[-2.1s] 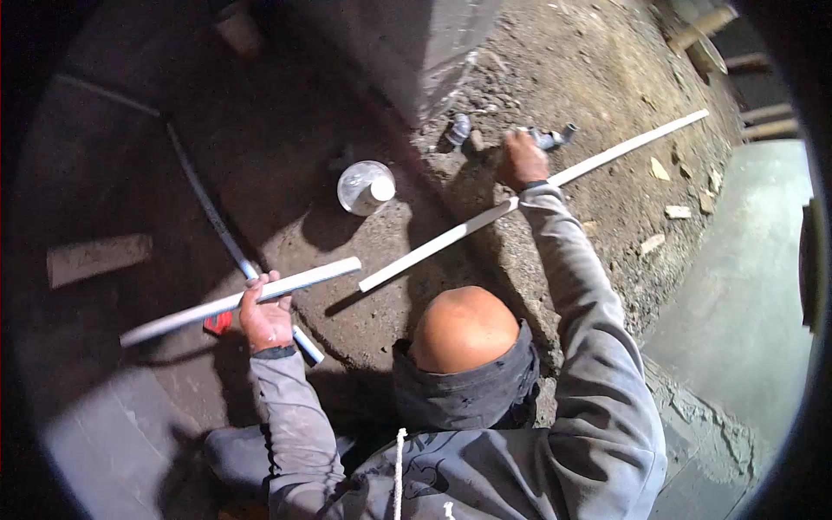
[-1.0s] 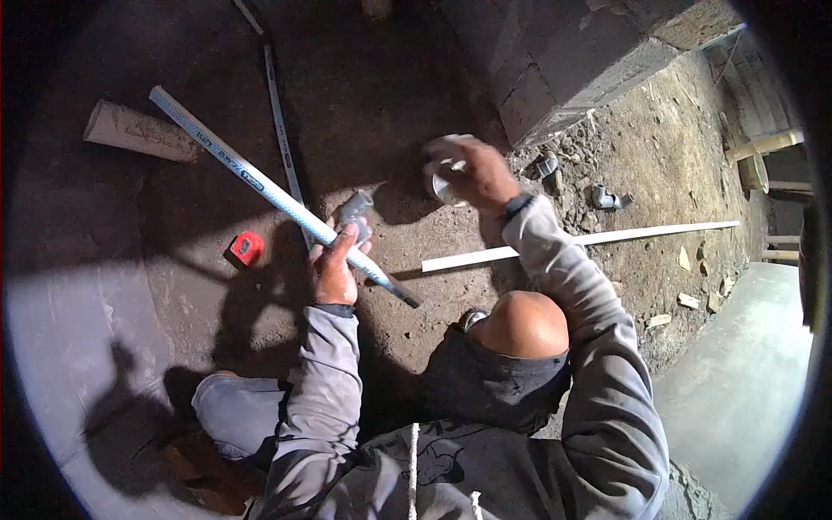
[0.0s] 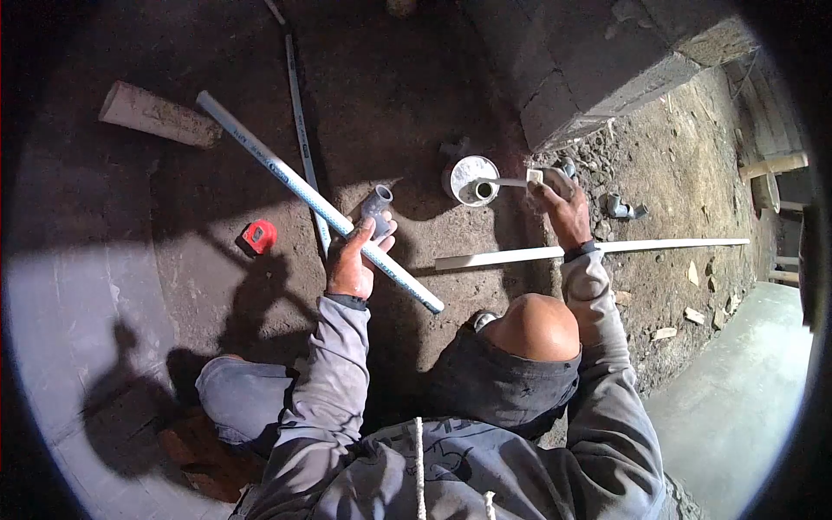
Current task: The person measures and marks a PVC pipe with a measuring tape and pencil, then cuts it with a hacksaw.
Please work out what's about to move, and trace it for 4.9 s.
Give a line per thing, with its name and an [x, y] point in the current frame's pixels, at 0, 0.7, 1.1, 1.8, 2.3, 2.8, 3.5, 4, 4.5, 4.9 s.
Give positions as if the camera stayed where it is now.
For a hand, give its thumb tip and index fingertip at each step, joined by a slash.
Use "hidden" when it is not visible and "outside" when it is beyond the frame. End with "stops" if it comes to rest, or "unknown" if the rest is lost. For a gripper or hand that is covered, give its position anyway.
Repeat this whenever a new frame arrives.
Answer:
short white PVC pipe with blue print: [317, 203] [309, 168] [309, 167] [311, 189] [327, 188] [332, 188] [333, 188] [329, 183] [321, 169] [323, 172]
gray PVC elbow fitting: [377, 211] [383, 219] [384, 218] [378, 216] [388, 219] stops
glue can cap with applicator: [533, 182] [437, 182] [445, 193] [484, 186] [480, 188] [486, 192] [511, 191] [457, 194] [447, 201] [446, 198]
left hand: [369, 222]/[374, 210] [378, 227]/[377, 210] [377, 227]/[374, 209] [373, 227]/[369, 210] [383, 230]/[376, 211] [387, 230]/[384, 214] [387, 229]/[386, 214] [389, 229]/[388, 210] [383, 230]/[381, 210] [380, 229]/[379, 208]
right hand: [535, 188]/[534, 175] [447, 202]/[443, 177] [458, 210]/[455, 175] [493, 197]/[488, 178] [488, 194]/[489, 181] [492, 200]/[500, 176] [522, 201]/[529, 175] [474, 206]/[467, 188] [464, 220]/[462, 181] [469, 216]/[471, 170]

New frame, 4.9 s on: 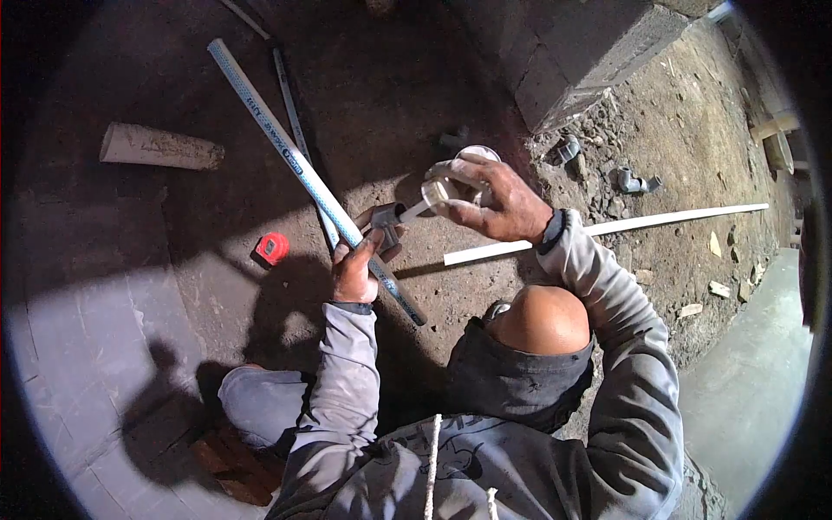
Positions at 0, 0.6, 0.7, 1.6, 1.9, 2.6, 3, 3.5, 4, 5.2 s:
short white PVC pipe with blue print: [313, 183] [306, 183] [289, 174] [291, 168] [289, 196] [301, 194] [307, 186] [323, 175] [322, 172] [306, 193]
gray PVC elbow fitting: [385, 221] [383, 220] [377, 219] [381, 216] [363, 211] [375, 215] [383, 215] [397, 217] [396, 218] [374, 212]
glue can cap with applicator: [437, 194] [426, 188] [431, 192] [468, 184] [534, 166] [485, 178] [525, 172] [464, 182] [458, 182] [502, 180]
left hand: [376, 233]/[375, 211] [373, 233]/[368, 211] [371, 232]/[361, 209] [374, 228]/[369, 203] [358, 223]/[352, 204] [367, 228]/[360, 210] [378, 226]/[373, 209] [390, 227]/[390, 210] [388, 229]/[387, 212] [367, 225]/[363, 209]
right hand: [455, 212]/[452, 164] [441, 214]/[429, 164] [440, 211]/[429, 168] [467, 204]/[469, 172] [530, 178]/[544, 152] [501, 187]/[488, 168] [524, 183]/[539, 158] [473, 198]/[473, 173] [467, 196]/[467, 168] [501, 190]/[511, 164]

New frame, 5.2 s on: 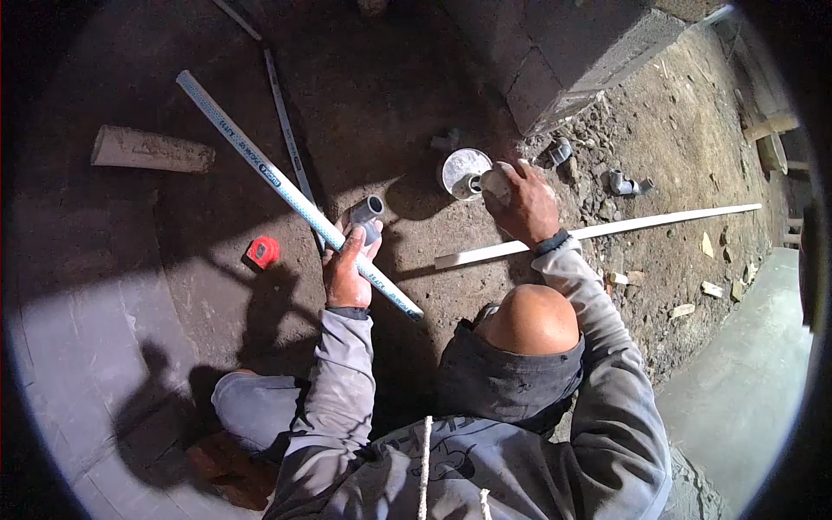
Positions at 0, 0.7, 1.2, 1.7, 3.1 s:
short white PVC pipe with blue print: [296, 199] [304, 194] [284, 203] [210, 251] [179, 256]
gray PVC elbow fitting: [365, 217] [374, 218] [346, 205] [394, 200] [351, 231]
glue can cap with applicator: [493, 185] [479, 179] hidden hidden [454, 194]
left hand: [358, 231]/[354, 214] [363, 231]/[370, 214] [329, 222]/[336, 202] [201, 229]/[215, 220] [153, 238]/[169, 219]
right hand: [492, 195]/[502, 168] [479, 193]/[479, 173] [350, 218]/[337, 191] [380, 223]/[387, 199] [343, 244]/[362, 221]

